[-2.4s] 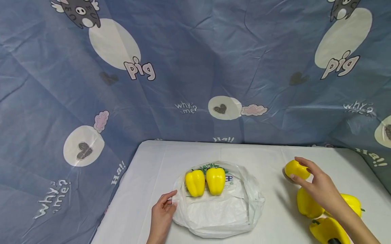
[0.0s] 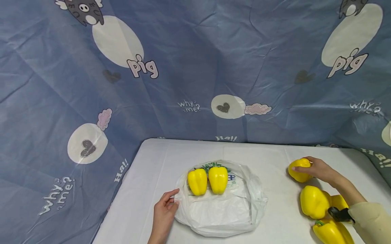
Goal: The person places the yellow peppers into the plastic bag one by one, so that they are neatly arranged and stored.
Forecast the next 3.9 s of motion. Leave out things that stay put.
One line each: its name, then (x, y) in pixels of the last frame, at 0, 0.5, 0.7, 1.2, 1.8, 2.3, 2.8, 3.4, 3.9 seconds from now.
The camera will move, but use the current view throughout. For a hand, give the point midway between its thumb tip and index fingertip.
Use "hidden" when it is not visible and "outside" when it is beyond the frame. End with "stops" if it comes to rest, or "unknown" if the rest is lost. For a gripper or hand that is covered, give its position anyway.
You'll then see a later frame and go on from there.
yellow bell pepper: (301, 170) (301, 172) (302, 172) (301, 170) (300, 168) (295, 169) (289, 169) (283, 171) (278, 173)
right hand: (295, 164) (296, 166) (297, 166) (295, 164) (294, 163) (289, 163) (285, 164) (279, 165) (275, 167)

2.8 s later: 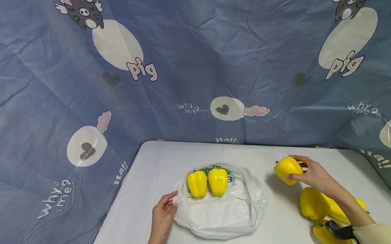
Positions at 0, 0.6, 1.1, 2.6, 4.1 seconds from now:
yellow bell pepper: (288, 170) (283, 172) (277, 174) (255, 178) (240, 181)
right hand: (284, 165) (279, 167) (275, 169) (253, 174) (236, 177)

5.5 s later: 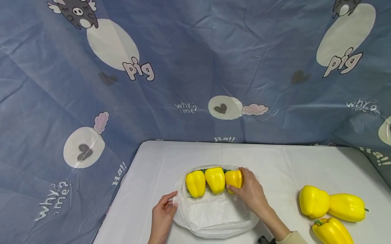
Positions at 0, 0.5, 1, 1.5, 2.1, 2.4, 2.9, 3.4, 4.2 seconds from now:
right hand: (230, 177) (231, 176) (230, 177) (232, 178) (234, 181) (236, 182) (239, 184) (244, 188) (255, 191)

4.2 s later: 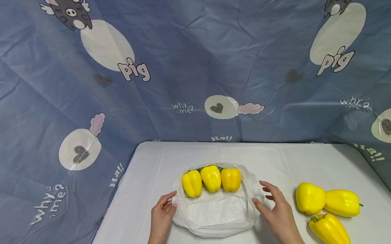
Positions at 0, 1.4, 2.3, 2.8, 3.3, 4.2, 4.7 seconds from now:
right hand: (252, 190) (281, 202) (311, 212) (320, 219) (318, 227) (321, 229) (317, 227)

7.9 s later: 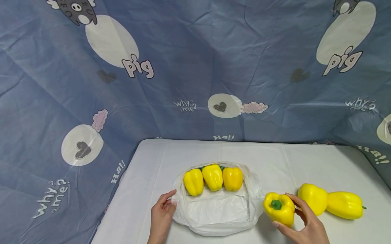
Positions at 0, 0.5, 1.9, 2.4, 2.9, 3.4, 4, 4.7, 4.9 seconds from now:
yellow bell pepper: (280, 209) (274, 206) (255, 198) (248, 197) (242, 196) (236, 195) (228, 196) (220, 200) (218, 200)
right hand: (274, 205) (269, 203) (250, 197) (243, 195) (237, 194) (231, 193) (223, 193) (215, 197) (213, 197)

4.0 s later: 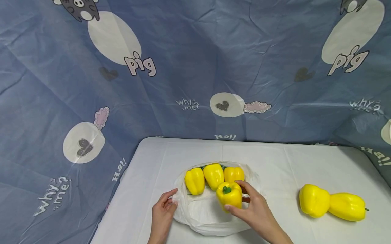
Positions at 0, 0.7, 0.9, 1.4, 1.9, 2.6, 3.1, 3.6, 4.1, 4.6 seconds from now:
yellow bell pepper: (230, 196) (221, 200) (219, 200) (214, 201) (209, 202) (203, 205) (200, 207) (197, 207) stops
right hand: (224, 193) (217, 197) (215, 197) (210, 197) (206, 198) (201, 198) (198, 199) stops

